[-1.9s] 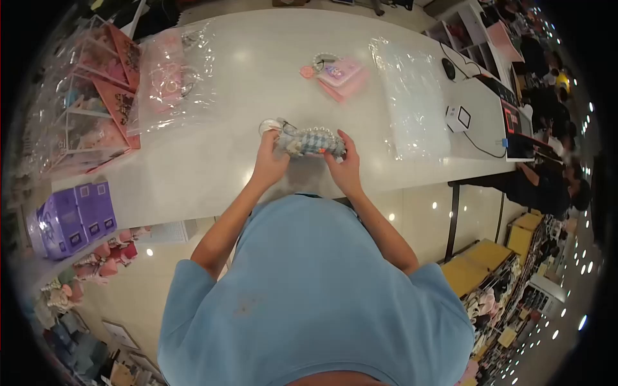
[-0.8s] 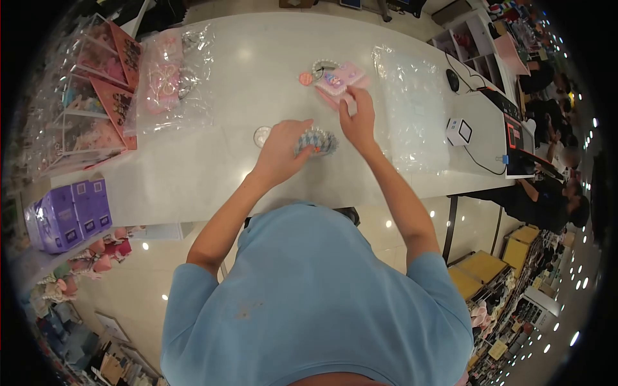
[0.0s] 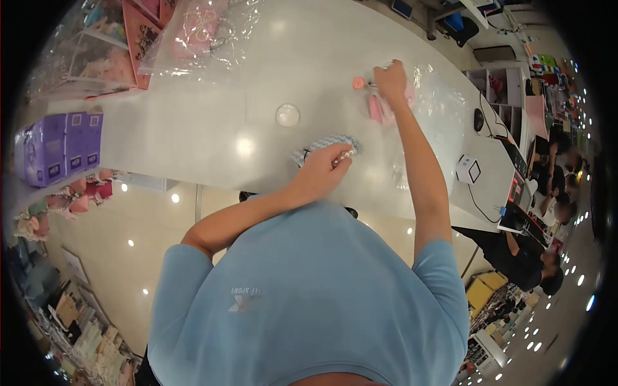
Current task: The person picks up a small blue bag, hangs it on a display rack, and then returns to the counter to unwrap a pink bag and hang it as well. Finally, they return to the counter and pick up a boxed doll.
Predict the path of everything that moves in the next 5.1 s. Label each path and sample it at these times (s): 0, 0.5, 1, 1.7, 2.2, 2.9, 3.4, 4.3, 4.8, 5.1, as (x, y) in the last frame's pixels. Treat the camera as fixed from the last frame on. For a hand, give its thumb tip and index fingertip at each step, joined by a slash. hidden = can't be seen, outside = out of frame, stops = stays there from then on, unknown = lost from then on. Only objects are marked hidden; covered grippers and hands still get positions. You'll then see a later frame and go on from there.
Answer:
blue checked handbag with pearl handle: (326, 149) (329, 123) (335, 121) (340, 130) (345, 130) (342, 132) (339, 146) (346, 155) (346, 167) (343, 168)
pink handbag with purple decoration: (384, 103) (403, 106) (357, 141) (358, 142) (369, 143) (369, 142) (375, 139) (382, 113) (343, 136) (345, 143)
left hand: (348, 162)/(349, 152) (338, 138)/(339, 125) (344, 137)/(343, 122) (337, 137)/(339, 124) (335, 137)/(335, 121) (335, 142)/(334, 124) (320, 148)/(334, 141) (335, 168)/(344, 166) (338, 160)/(345, 152) (330, 161)/(335, 150)
right hand: (379, 68)/(395, 62) (432, 111)/(434, 105) (361, 145)/(358, 143) (359, 151)/(356, 147) (353, 154)/(358, 151) (360, 159)/(359, 157) (393, 144)/(390, 140) (403, 112)/(406, 110) (359, 139)/(361, 139) (365, 149)/(366, 149)

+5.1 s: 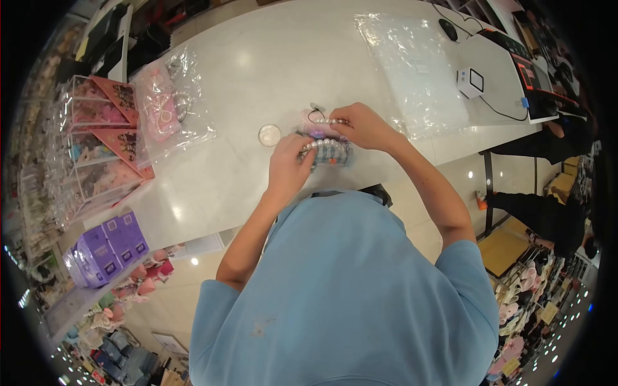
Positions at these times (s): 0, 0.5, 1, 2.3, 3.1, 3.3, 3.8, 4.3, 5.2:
blue checked handbag with pearl handle: (328, 152) (325, 152) (331, 154) (375, 177) (324, 279) (303, 303) (235, 340) (202, 357) (133, 359)
pink handbag with purple decoration: (320, 130) (312, 128) (316, 125) (354, 138) (298, 253) (276, 283) (213, 319) (171, 330) (120, 338)
left hand: (313, 154)/(311, 142) (318, 150)/(287, 124) (321, 143)/(298, 118) (331, 155)/(347, 146) (297, 268)/(306, 258) (280, 293)/(286, 285) (230, 335)/(226, 331) (200, 358)/(188, 359) (125, 353)/(121, 352)
right hand: (335, 125)/(338, 124) (330, 131)/(332, 131) (327, 147)/(328, 113) (382, 159)/(388, 154) (317, 286)/(317, 279) (289, 314)/(288, 310) (227, 338)/(223, 333) (196, 357)/(194, 355) (124, 351)/(118, 350)

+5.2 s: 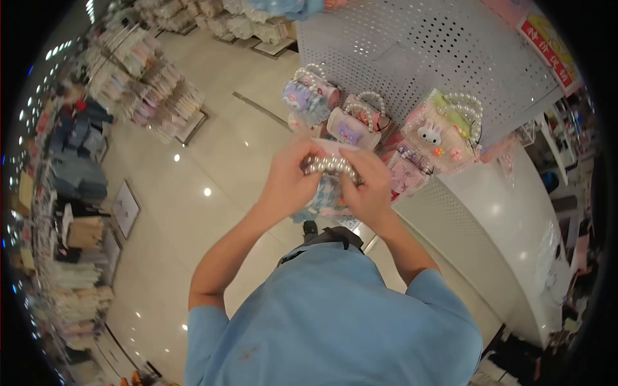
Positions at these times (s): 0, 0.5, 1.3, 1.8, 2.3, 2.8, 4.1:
blue checked handbag with pearl handle: (323, 201) (355, 92) (360, 77) (363, 80) (364, 80) (369, 87) (382, 101)
pink handbag with purple decoration: (331, 150) (370, 73) (376, 67) (385, 74) stops
left hand: (313, 169)/(317, 159) (367, 53)/(372, 43) (356, 60)/(355, 31) (349, 70)/(355, 54) (351, 66)/(359, 51) (333, 63)/(342, 46) (361, 305)/(351, 296)
right hand: (345, 171)/(345, 153) (388, 65)/(392, 58) (393, 67)/(412, 58) (378, 77)/(410, 93) (378, 80)/(414, 95) (382, 87)/(421, 104) (374, 286)/(364, 280)

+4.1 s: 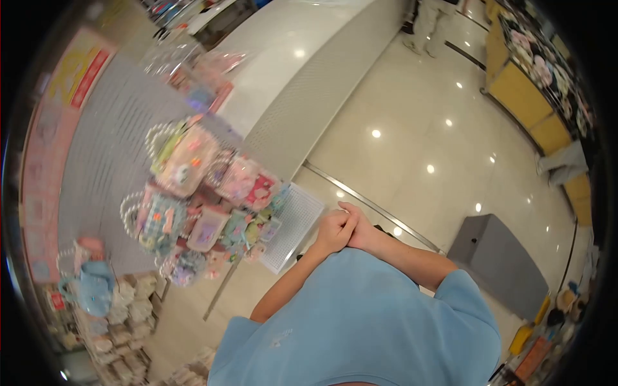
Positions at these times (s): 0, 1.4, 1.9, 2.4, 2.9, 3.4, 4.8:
clear plastic packaging bag: hidden (233, 43) (233, 40) (257, 21) (270, 5) (267, 10) (267, 9)
bright pink handbag with pearl bow: hidden (231, 47) (232, 45) (260, 25) (272, 8) (268, 13) (268, 12)
pale pink handbag with pearl handle: hidden (221, 39) (221, 33) (243, 15) outside (251, 5) (252, 4)
left hand: (356, 216)/(348, 226) (282, 66)/(284, 69) (241, 63)/(244, 69) (279, 42)/(281, 43) (297, 27)/(293, 26) (295, 33)/(290, 30) (293, 32)/(289, 32)
right hand: (340, 201)/(332, 213) (344, 54)/(343, 56) (316, 22)/(316, 23) (306, 26)/(306, 27) (299, 31)/(299, 35) stops

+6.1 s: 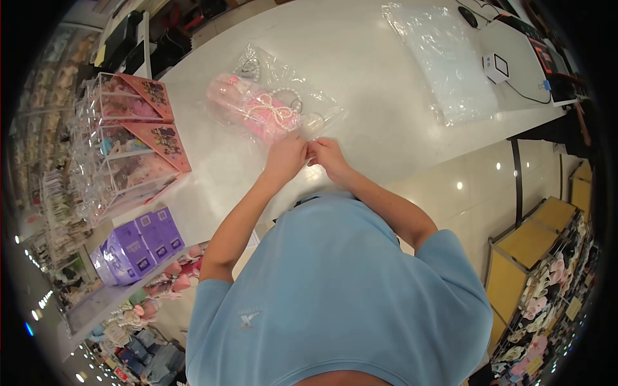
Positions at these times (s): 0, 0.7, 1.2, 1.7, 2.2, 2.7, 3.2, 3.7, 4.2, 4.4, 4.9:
clear plastic packaging bag: (273, 101) (277, 105) (282, 105) (294, 104) (295, 101) (301, 104) (323, 97) (349, 98) (344, 90) (326, 94) (277, 142)
bright pink handbag with pearl bow: (270, 117) (271, 114) (277, 113) (297, 118) (302, 118) (297, 111) (340, 94) (378, 77) (383, 72) (378, 72) (375, 73)
pale pink handbag with pearl handle: (230, 94) (230, 97) (233, 98) (236, 99) (242, 100) (252, 101) (288, 110) (333, 105) (340, 92) (338, 98) (321, 105)
left hand: (304, 146)/(303, 148) (302, 133)/(302, 135) (254, 86)/(253, 90) (302, 109)/(301, 110) (307, 104)/(305, 102) (249, 87)/(235, 81) (271, 118)/(266, 128) (286, 114)/(294, 123) (272, 64)/(276, 67) (252, 71)/(257, 76) (195, 117)/(201, 119)
right hand: (309, 142)/(302, 147) (310, 134)/(305, 141) (331, 146)/(330, 155) (346, 118)/(344, 129) (356, 105)/(354, 119) (364, 84)/(360, 94) (385, 141)/(382, 149) (331, 139)/(324, 141) (343, 122)/(335, 126) (321, 132)/(313, 137) (267, 184)/(260, 196)

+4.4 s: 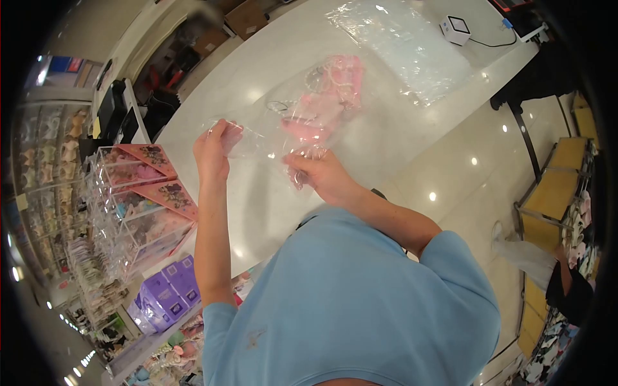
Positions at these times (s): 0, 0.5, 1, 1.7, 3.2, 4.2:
clear plastic packaging bag: (288, 121) (257, 177) (218, 242) (190, 273) (294, 265) (477, 260)
pale pink handbag with pearl handle: (312, 118) (301, 131) stops
left hand: (221, 121)/(228, 123) (185, 173)/(191, 173) (161, 253)/(168, 248) (152, 299)/(154, 289) (201, 277)/(205, 267) (456, 276)/(487, 255)
right hand: (289, 157)/(284, 164) (253, 216)/(253, 227) (242, 264)/(246, 280) (260, 222)/(251, 217) (400, 251)/(388, 245) (520, 252)/(539, 242)

